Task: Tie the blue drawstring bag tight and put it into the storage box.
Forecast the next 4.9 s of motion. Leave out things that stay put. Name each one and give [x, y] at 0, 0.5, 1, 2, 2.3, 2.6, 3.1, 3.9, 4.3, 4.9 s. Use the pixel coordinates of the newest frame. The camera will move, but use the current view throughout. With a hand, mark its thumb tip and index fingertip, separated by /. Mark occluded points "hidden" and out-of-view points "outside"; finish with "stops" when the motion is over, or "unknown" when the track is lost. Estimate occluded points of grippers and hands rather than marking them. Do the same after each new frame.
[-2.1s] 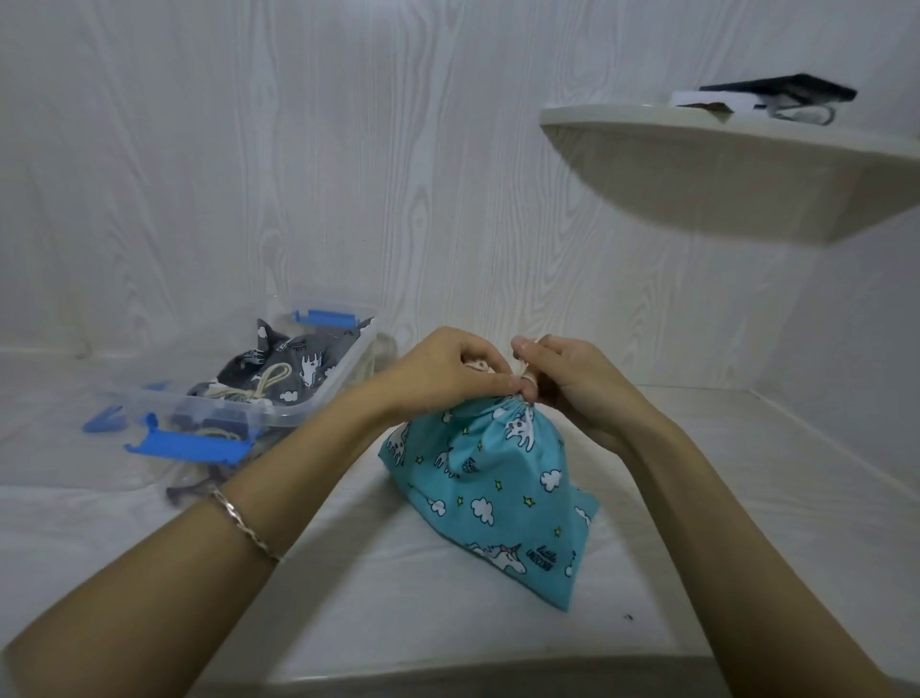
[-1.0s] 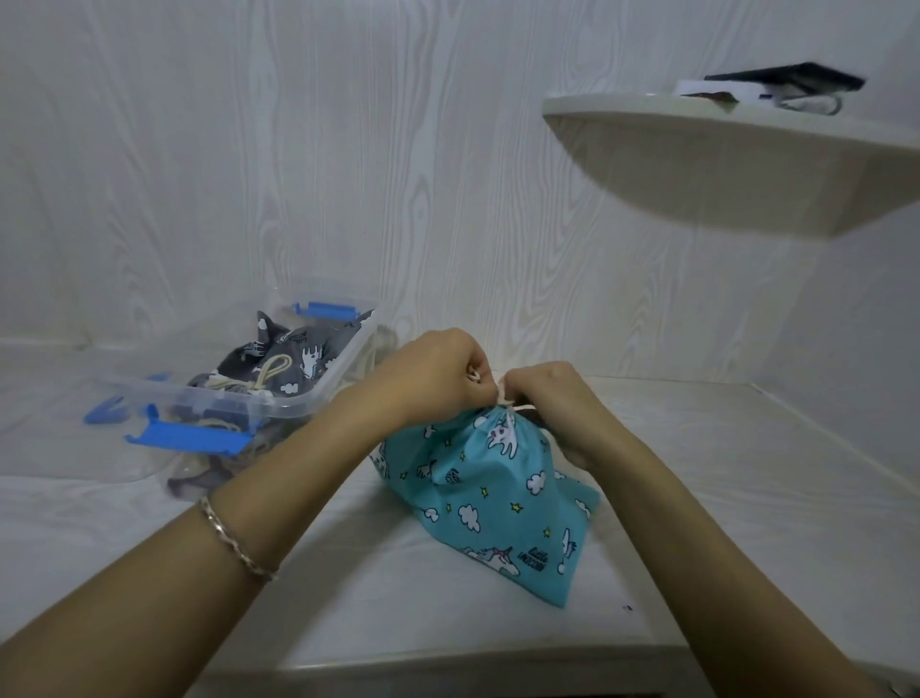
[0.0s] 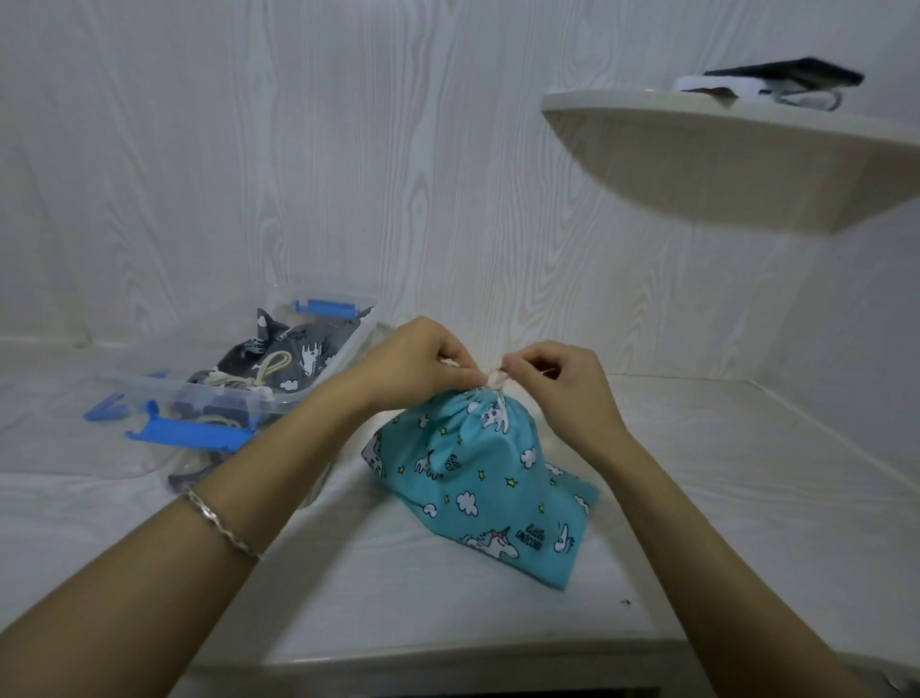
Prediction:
blue unicorn drawstring bag: [482, 479] [483, 482] [478, 482] [475, 485] [467, 486] [466, 485] [469, 475] [481, 461] [483, 450] [279, 319]
left hand: [487, 375]/[482, 383] [486, 375]/[483, 383] [463, 368]/[469, 371] [473, 382]/[474, 387] [462, 378]/[460, 394] [460, 375]/[452, 398] [424, 368]/[425, 376] [460, 351]/[473, 401] [432, 378]/[447, 382] [213, 319]/[237, 321]
right hand: [505, 358]/[499, 369] [477, 389]/[463, 398] [479, 412]/[493, 414] [477, 396]/[467, 399] [464, 380]/[488, 364] [462, 378]/[478, 373] [497, 383]/[498, 397] [452, 371]/[440, 345] [485, 442]/[496, 451] [327, 261]/[316, 266]

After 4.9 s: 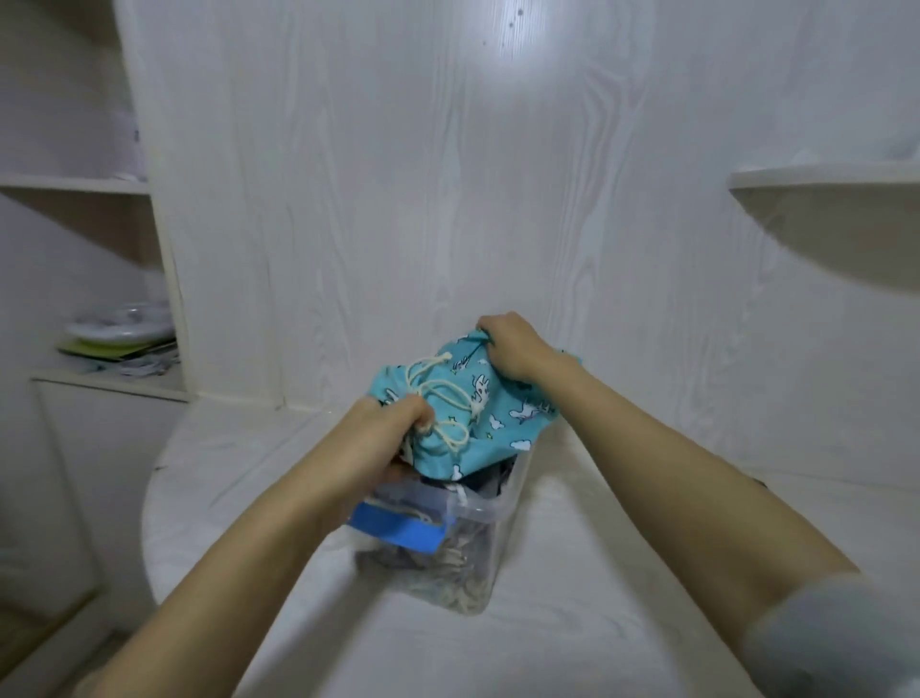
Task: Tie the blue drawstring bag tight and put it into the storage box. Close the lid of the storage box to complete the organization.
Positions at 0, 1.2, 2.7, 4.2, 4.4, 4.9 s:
blue unicorn drawstring bag: [463, 406] [476, 434] [479, 435] [479, 435] [479, 435] [506, 447]
clear storage box with blue latches: [448, 511] [448, 511] [448, 511] [448, 511] [448, 511] [492, 522]
clear lid with blue handle: [295, 461] [295, 461] [313, 476] [450, 421] [449, 431] [478, 432]
left hand: [431, 419]/[449, 420] [478, 505]/[471, 461] [256, 508]/[216, 493] [557, 446]/[529, 399] [507, 451]/[466, 430] [480, 466]/[485, 434]
right hand: [496, 344]/[485, 348] [524, 417]/[509, 398] [420, 395]/[403, 360] [526, 390]/[541, 381] [525, 389]/[543, 378] [573, 394]/[597, 388]

